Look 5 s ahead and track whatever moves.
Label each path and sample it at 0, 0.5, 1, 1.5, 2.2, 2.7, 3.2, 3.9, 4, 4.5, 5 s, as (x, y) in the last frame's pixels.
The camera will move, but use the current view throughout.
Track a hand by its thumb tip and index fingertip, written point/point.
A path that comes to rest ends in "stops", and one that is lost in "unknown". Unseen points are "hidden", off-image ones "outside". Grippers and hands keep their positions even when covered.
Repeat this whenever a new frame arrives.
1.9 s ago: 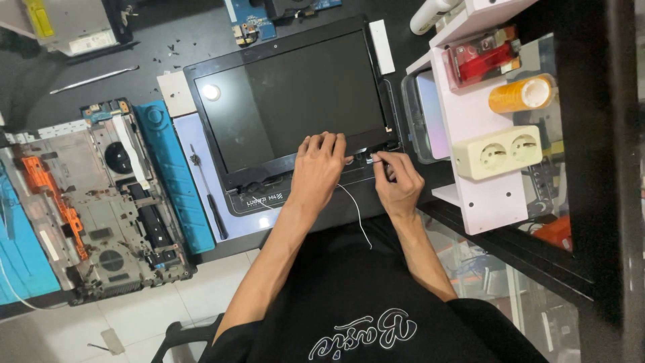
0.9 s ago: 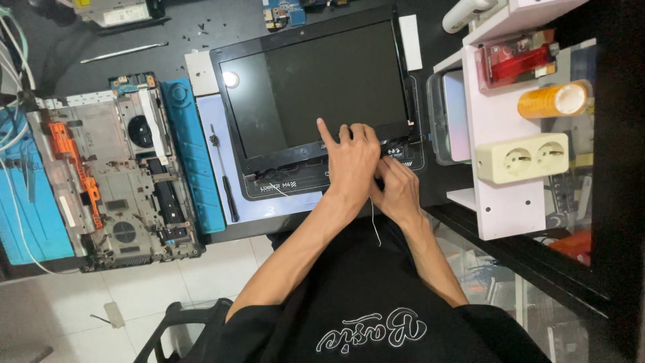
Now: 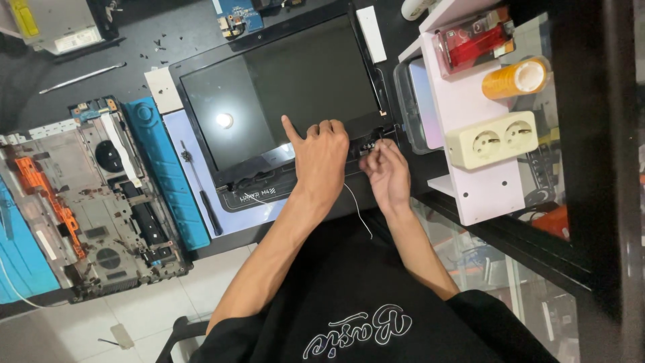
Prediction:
black Acer laptop screen assembly: (279, 95) (276, 95) (276, 96) (272, 97) (273, 97) (276, 94) (276, 98) (281, 97) (278, 98) (263, 109) (259, 107)
left hand: (324, 157)/(330, 135) (325, 154)/(331, 124) (326, 152)/(331, 124) (321, 158)/(329, 125) (322, 162)/(330, 126) (339, 155)/(361, 123) (349, 160)/(366, 129) (350, 158)/(368, 130) (354, 161)/(367, 135) (353, 160)/(362, 138) (363, 156)/(366, 133)
right hand: (384, 145)/(379, 149) (377, 137)/(394, 119) (375, 144)/(379, 144) (383, 147)/(387, 144) (377, 149)/(379, 150) (374, 150)/(377, 149) (379, 155)/(385, 156) (389, 117)/(392, 106) (388, 121)/(389, 109) (387, 132)/(379, 140) (390, 132)/(388, 157)

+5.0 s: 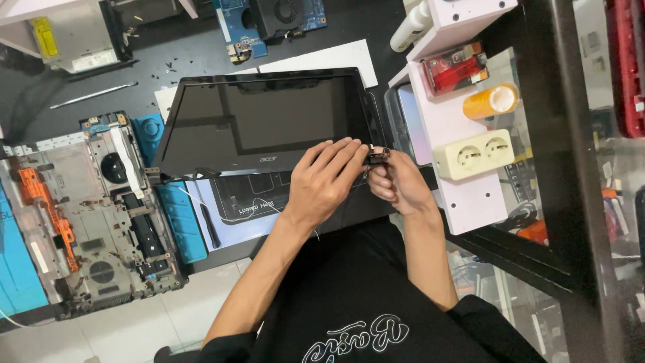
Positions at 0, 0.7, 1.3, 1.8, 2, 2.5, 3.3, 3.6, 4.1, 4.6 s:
black Acer laptop screen assembly: (267, 122) (271, 118) (269, 119) (267, 117) (268, 114) (266, 116) (266, 112) (264, 109) (270, 115) (276, 117)
left hand: (360, 166)/(364, 144) (360, 169)/(366, 153) (362, 169)/(362, 155) (366, 166)/(361, 154) (366, 170)/(365, 152) (371, 169)/(364, 159) (352, 168)/(356, 153) (348, 166)/(355, 151) (350, 170)/(354, 149) (350, 179)/(357, 162)
right hand: (382, 148)/(381, 171) (383, 155)/(378, 172) (381, 154)/(382, 176) (384, 150)/(374, 169) (385, 148)/(372, 163) (381, 153)/(378, 177) (383, 151)/(391, 179) (388, 148)/(390, 176) (379, 147)/(377, 177) (382, 155)/(370, 183)

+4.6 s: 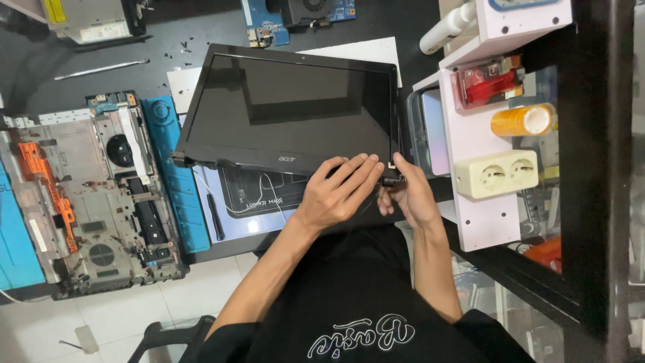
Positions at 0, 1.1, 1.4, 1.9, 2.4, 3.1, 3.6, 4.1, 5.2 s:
left hand: (367, 181)/(378, 164) (356, 190)/(365, 172) (355, 190)/(365, 173) (354, 177)/(355, 155) (350, 178)/(352, 155) (358, 173)/(358, 149) (359, 169)/(355, 152) (362, 171)/(356, 151) (355, 170)/(358, 154)
right hand: (401, 156)/(385, 183) (373, 171)/(372, 181) (371, 173)/(374, 183) (379, 168)/(374, 165) (388, 168)/(384, 156) (379, 163)/(380, 146) (369, 133)/(384, 124) (372, 131)/(389, 124) (374, 130)/(385, 126)

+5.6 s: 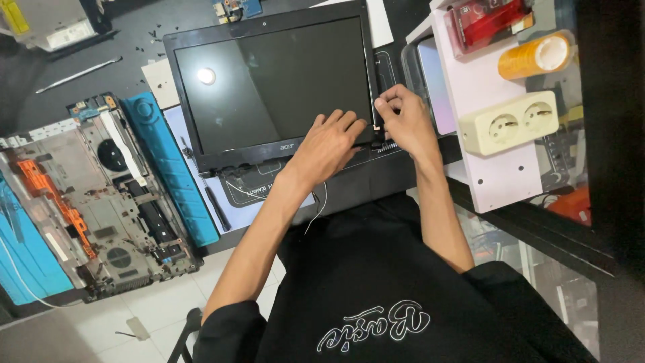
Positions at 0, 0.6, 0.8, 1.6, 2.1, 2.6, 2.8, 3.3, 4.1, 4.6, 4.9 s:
left hand: (353, 152)/(360, 128) (321, 159)/(310, 134) (324, 158)/(310, 136) (327, 146)/(307, 126) (326, 148)/(307, 128) (327, 148)/(307, 129) (323, 150)/(317, 126) (333, 143)/(335, 115) (334, 140)/(334, 113) (340, 150)/(343, 125) (340, 150)/(344, 127)
right hand: (379, 99)/(382, 102) (374, 92)/(382, 108) (364, 82)/(380, 90) (399, 159)/(393, 147) (363, 176)/(357, 178) (373, 168)/(382, 165) (387, 158)/(387, 148) (382, 161)/(382, 141) (386, 162)/(379, 140) (384, 159)/(381, 141) (385, 157)/(382, 141)

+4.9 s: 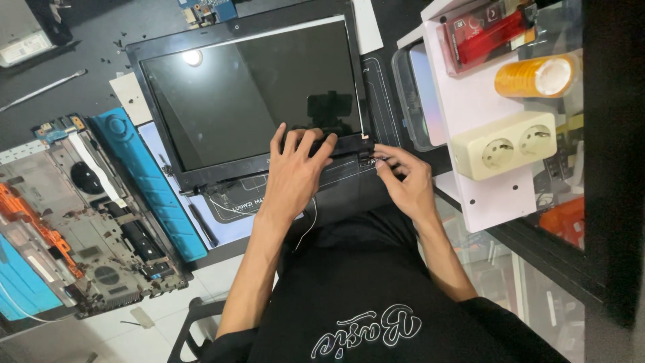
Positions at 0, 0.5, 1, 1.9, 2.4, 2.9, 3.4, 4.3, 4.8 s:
black Acer laptop screen assembly: (254, 96) (253, 97) (253, 100) (255, 100) (254, 102) (255, 105) (255, 109) (250, 107) (249, 108)
left hand: (329, 159)/(334, 135) (327, 162)/(334, 137) (329, 164)/(334, 142) (330, 166)/(336, 145) (359, 174)/(364, 156) (364, 169)/(369, 159) (361, 170)/(366, 160) (372, 168)/(369, 158) (378, 172)/(370, 161)
right hand: (379, 163)/(375, 146) (377, 143)/(375, 135) (368, 141)/(370, 135) (372, 145)/(369, 153) (371, 144)/(374, 158) (380, 139)/(379, 155) (375, 133)/(373, 158) (378, 128)/(382, 159) (381, 124)/(378, 153)

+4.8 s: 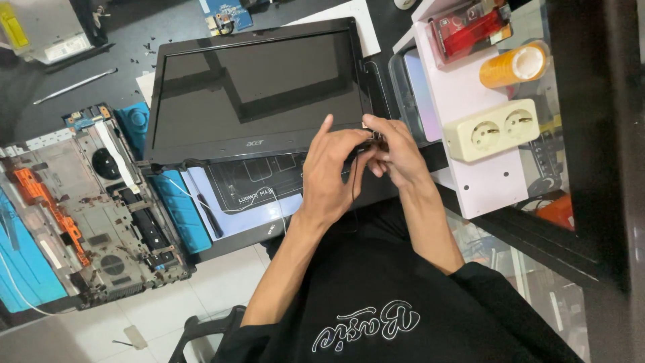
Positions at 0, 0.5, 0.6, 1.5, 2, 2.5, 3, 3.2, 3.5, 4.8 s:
black Acer laptop screen assembly: (256, 95) (258, 94) (258, 94) (249, 93) (240, 89) (240, 87) (242, 86) (242, 84) (244, 83) (239, 94)
left hand: (369, 151)/(361, 134) (364, 146)/(355, 143) (363, 147)/(354, 144) (327, 135)/(329, 118) (313, 125)/(321, 112) (315, 124)/(319, 110) (311, 121)/(317, 112) (312, 120)/(319, 110) (313, 120)/(318, 109) (275, 134)/(277, 122)
right hand: (372, 117)/(371, 144) (369, 117)/(370, 148) (369, 117)/(369, 148) (373, 109)/(380, 140) (352, 138)/(373, 103) (346, 134)/(354, 110) (356, 129)/(368, 107) (360, 126)/(372, 114) (361, 117)/(372, 115) (366, 128)/(379, 125)

